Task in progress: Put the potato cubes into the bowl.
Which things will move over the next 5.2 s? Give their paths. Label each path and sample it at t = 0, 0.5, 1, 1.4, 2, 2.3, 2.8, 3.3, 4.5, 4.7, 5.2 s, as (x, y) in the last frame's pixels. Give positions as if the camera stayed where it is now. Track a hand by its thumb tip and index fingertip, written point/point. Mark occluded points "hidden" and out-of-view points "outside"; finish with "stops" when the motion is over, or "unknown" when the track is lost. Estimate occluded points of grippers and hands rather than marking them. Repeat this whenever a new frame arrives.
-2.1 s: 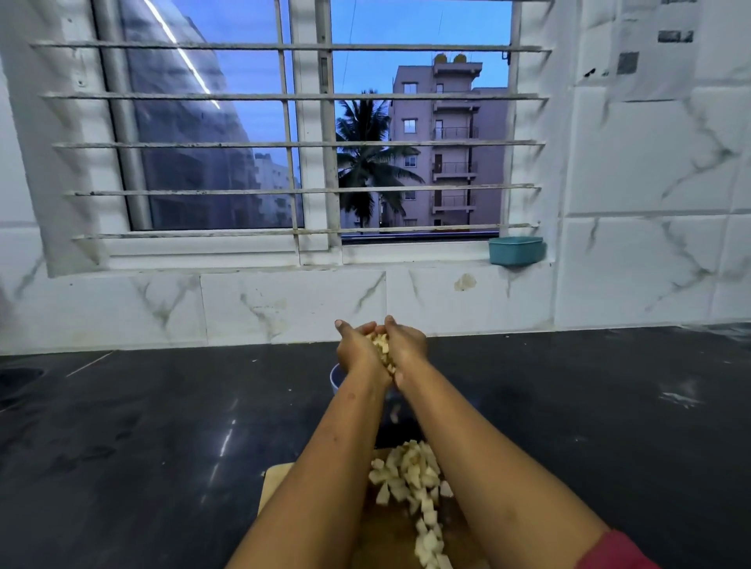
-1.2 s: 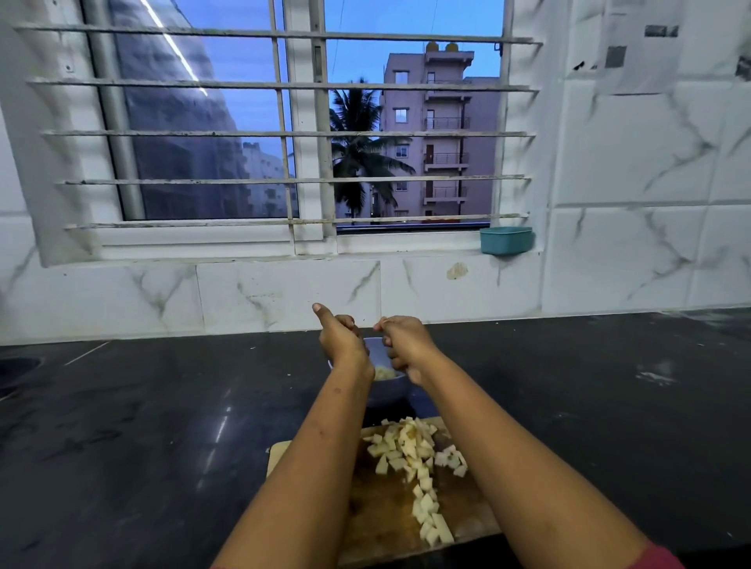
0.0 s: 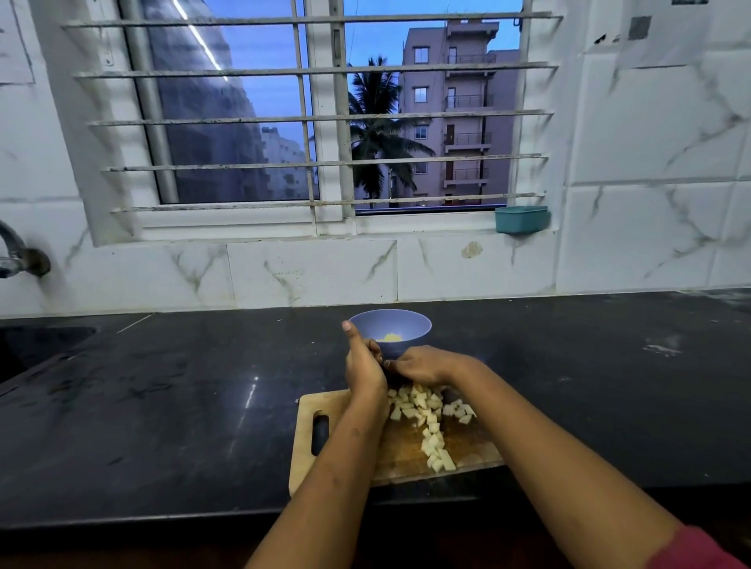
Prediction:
diced potato cubes: (427, 415) (427, 415) (427, 415) (423, 415) (403, 411) (413, 409) (406, 407) hidden (398, 406) (396, 387) (393, 341)
left hand: (347, 319)/(378, 350) (341, 325)/(371, 351) (334, 328)/(366, 349) (351, 324)/(382, 345) (352, 328)/(394, 353) (388, 328)/(401, 348) (398, 332)/(412, 380) (392, 340)/(398, 371) (370, 344)/(385, 368) (377, 345)/(395, 374) (368, 324)/(393, 328)
right hand: (384, 359)/(390, 375) (385, 369)/(392, 380) (384, 379)/(394, 385) (389, 375)/(399, 384) (386, 429)/(381, 388) (401, 383)/(405, 370) (385, 421)/(386, 386) (396, 413)/(388, 400) (384, 402)/(380, 390) (392, 397)/(380, 382) (375, 332)/(367, 346)

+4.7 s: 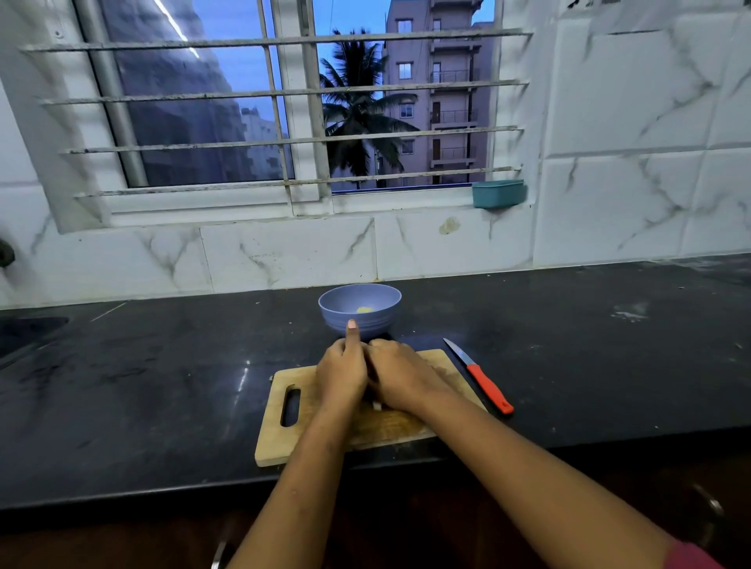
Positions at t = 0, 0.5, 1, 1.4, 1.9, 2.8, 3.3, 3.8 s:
diced potato cubes: (369, 361) (364, 316) (360, 309) (368, 320) stops
left hand: (346, 319)/(366, 347) (338, 299)/(363, 302) (327, 240)/(363, 256) (331, 246)/(361, 280) (345, 253)/(353, 275) (331, 289)/(331, 294) (315, 328)/(328, 328) (326, 331)/(341, 335)
right hand: (363, 369)/(352, 356) (344, 306)/(337, 321) (353, 254)/(350, 269) (359, 278)/(358, 291) (344, 255)/(352, 293) (381, 339)/(390, 347) (347, 391)/(327, 377) (349, 369)/(343, 362)

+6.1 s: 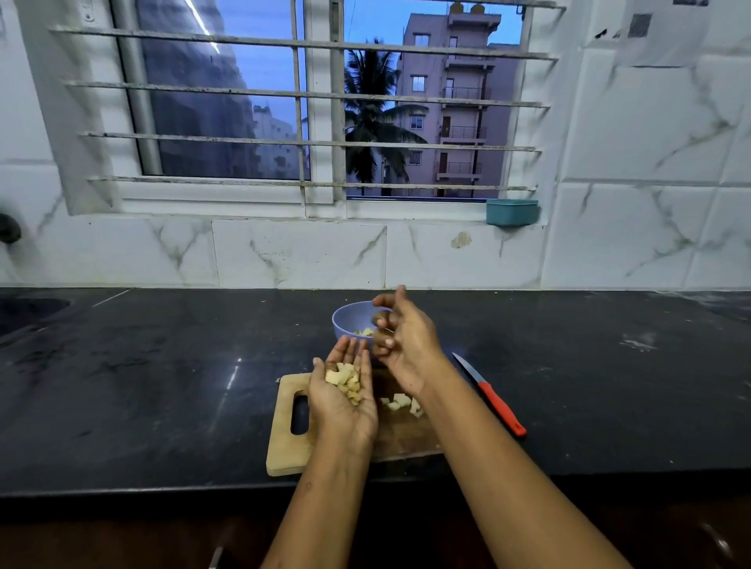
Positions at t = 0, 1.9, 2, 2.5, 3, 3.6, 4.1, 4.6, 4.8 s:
left hand: (317, 357)/(347, 341) (311, 356)/(339, 356) (315, 355)/(346, 349) (322, 348)/(336, 344) (316, 354)/(338, 333) (314, 357)/(340, 339) (315, 357)/(342, 342) stops
right hand: (392, 290)/(374, 307) (377, 344)/(402, 372) (370, 316)/(391, 352) (327, 302)/(337, 337) (373, 297)/(370, 310) (424, 399)/(396, 403) (410, 408)/(400, 409) (410, 409)/(411, 410) (410, 405)/(412, 409)

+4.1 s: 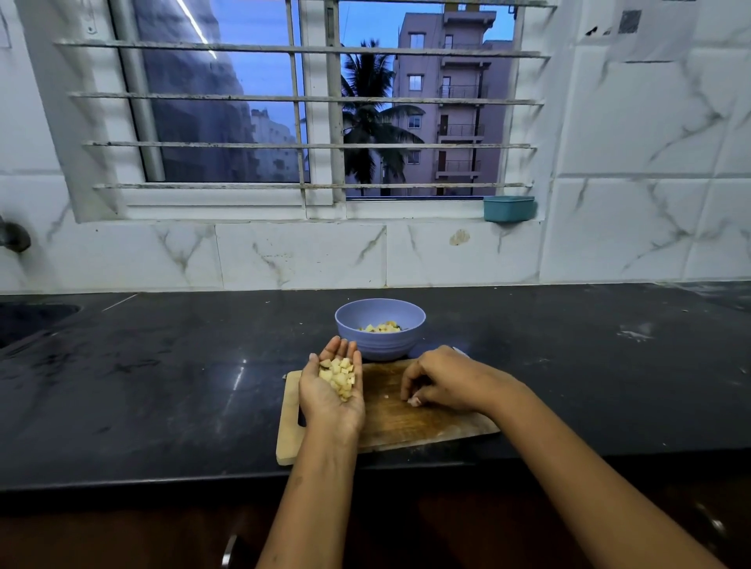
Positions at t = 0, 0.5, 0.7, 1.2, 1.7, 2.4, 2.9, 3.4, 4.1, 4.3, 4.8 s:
diced potato cubes: (338, 377) (338, 379) (338, 377) (345, 378) (343, 379) (345, 382) (345, 384) (357, 384) (359, 362) (369, 330) (389, 329)
left hand: (320, 353)/(345, 337) (321, 353)/(347, 339) (320, 354)/(346, 340) (328, 353)/(352, 341) (327, 355)/(353, 343) (331, 355)/(356, 346) (331, 356)/(356, 347) (338, 360)/(364, 348) (340, 339)/(362, 326) (354, 305)/(369, 298) (358, 261)/(392, 264)
right hand: (412, 399)/(402, 401) (412, 400)/(413, 401) (412, 396)/(414, 400) (354, 346)/(343, 350) (402, 385)/(370, 387) (422, 400)/(414, 405) (425, 397)/(433, 408) (371, 358)/(369, 360) (372, 329)/(357, 327) (376, 302)/(365, 301) (385, 271)/(372, 275)

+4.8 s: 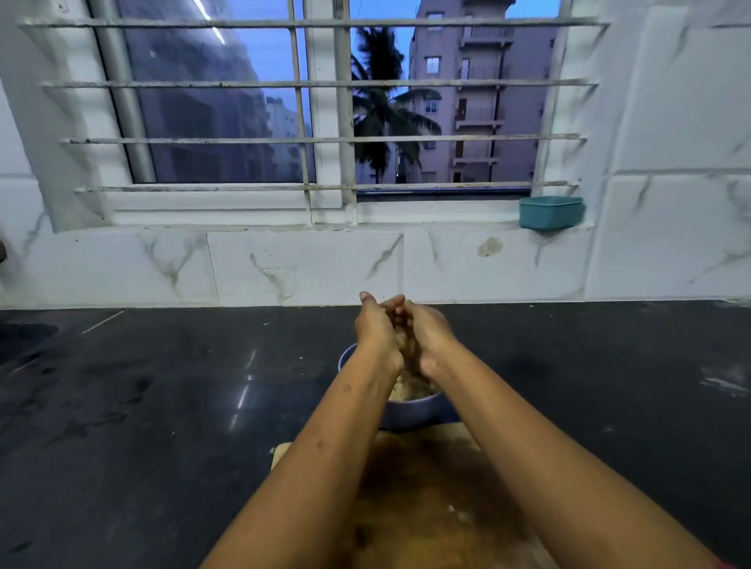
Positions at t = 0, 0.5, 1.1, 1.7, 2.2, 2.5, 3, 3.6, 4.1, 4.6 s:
diced potato cubes: (406, 378) (403, 389) (403, 389) (403, 389) (403, 389) (403, 389) (396, 336) (390, 365) stops
blue plastic bowl: (398, 389) (398, 389) (398, 389) (395, 355) (391, 342) (391, 342) (391, 316) (391, 356) stops
wooden cutting board: (411, 507) (411, 507) (411, 507) (411, 507) (388, 467) (384, 414) stops
red-handled knife: (542, 472) (542, 472) (542, 472) (542, 472) (542, 472) (542, 472) (540, 469) (537, 465) (512, 417) (450, 425)
left hand: (367, 293)/(411, 298) (355, 286)/(380, 307) (378, 295)/(393, 322) (351, 314)/(352, 324) (338, 380)/(325, 366) (350, 343)/(334, 331) (362, 308)/(364, 312) (331, 342)/(337, 347) (328, 350)/(330, 347) (319, 352)/(316, 345)
right hand: (402, 305)/(386, 312) (397, 326)/(379, 323) (432, 346)/(405, 339) (459, 395)/(455, 374) (438, 404)/(459, 370) (426, 362)/(448, 341) (424, 341)/(429, 323) (485, 401)/(488, 396) (495, 394)/(503, 395) (453, 393)/(449, 386)

